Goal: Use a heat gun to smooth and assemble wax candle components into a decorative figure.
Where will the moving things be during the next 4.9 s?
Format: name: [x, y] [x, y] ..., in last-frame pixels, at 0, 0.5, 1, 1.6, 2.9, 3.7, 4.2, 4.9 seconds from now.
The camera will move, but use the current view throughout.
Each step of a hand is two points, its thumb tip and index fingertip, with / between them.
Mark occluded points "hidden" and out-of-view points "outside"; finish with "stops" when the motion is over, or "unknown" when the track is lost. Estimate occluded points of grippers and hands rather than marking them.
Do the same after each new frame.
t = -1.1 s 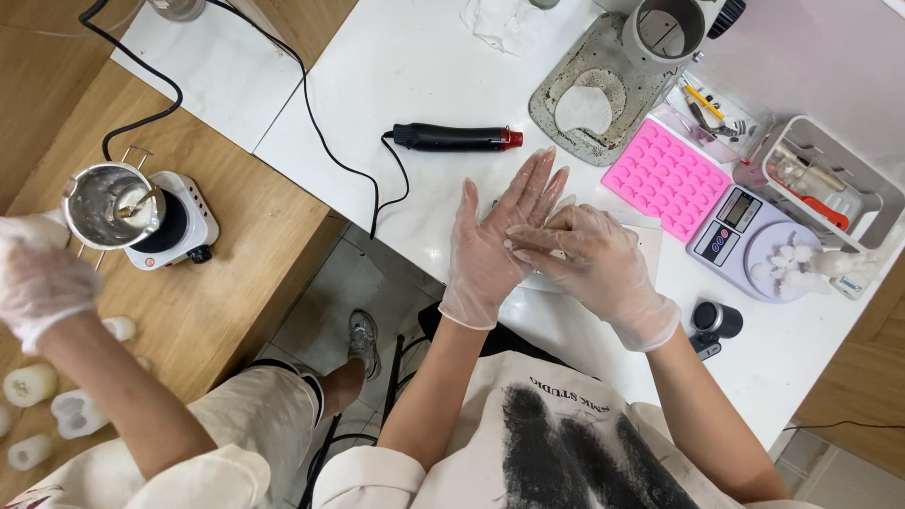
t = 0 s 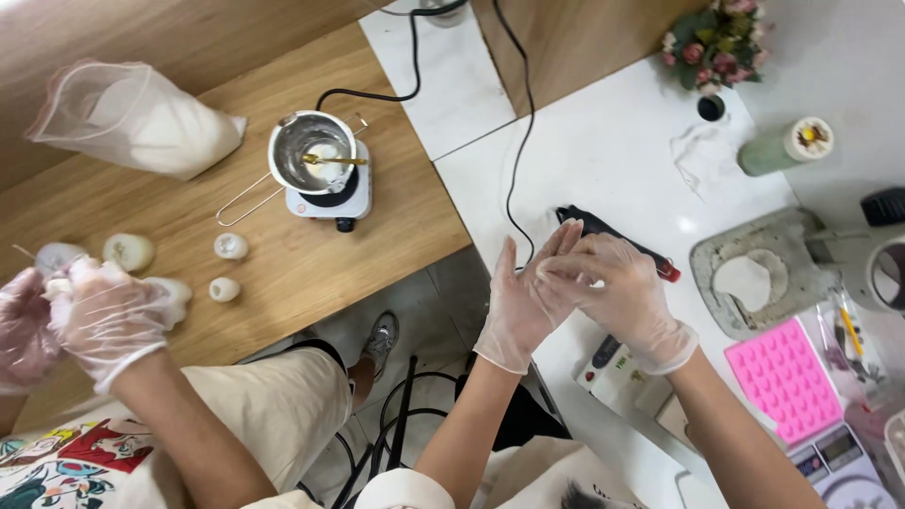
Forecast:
white bunny candle with leaf base: outside outside outside outside [818, 452] outside outside outside
left hand: [506, 241]/[572, 227] [415, 274]/[460, 250] [396, 240]/[432, 227] [607, 273]/[617, 285] [763, 490]/[757, 506] [848, 493]/[844, 504] outside outside
right hand: [549, 284]/[549, 270] [271, 160]/[282, 157] [276, 110]/[286, 130] outside/[770, 491] [839, 471]/[861, 473] outside outside outside

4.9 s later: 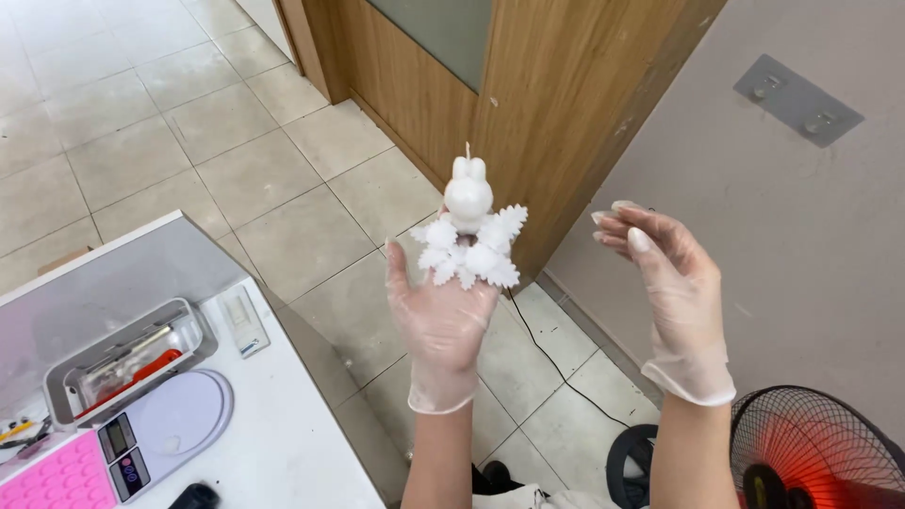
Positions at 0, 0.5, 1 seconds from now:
white bunny candle with leaf base: [468, 226] [410, 76] outside
left hand: [387, 245]/[451, 200] [337, 92]/[387, 59] outside
right hand: [630, 238]/[619, 218] [529, 171]/[518, 164] [368, 11]/outside

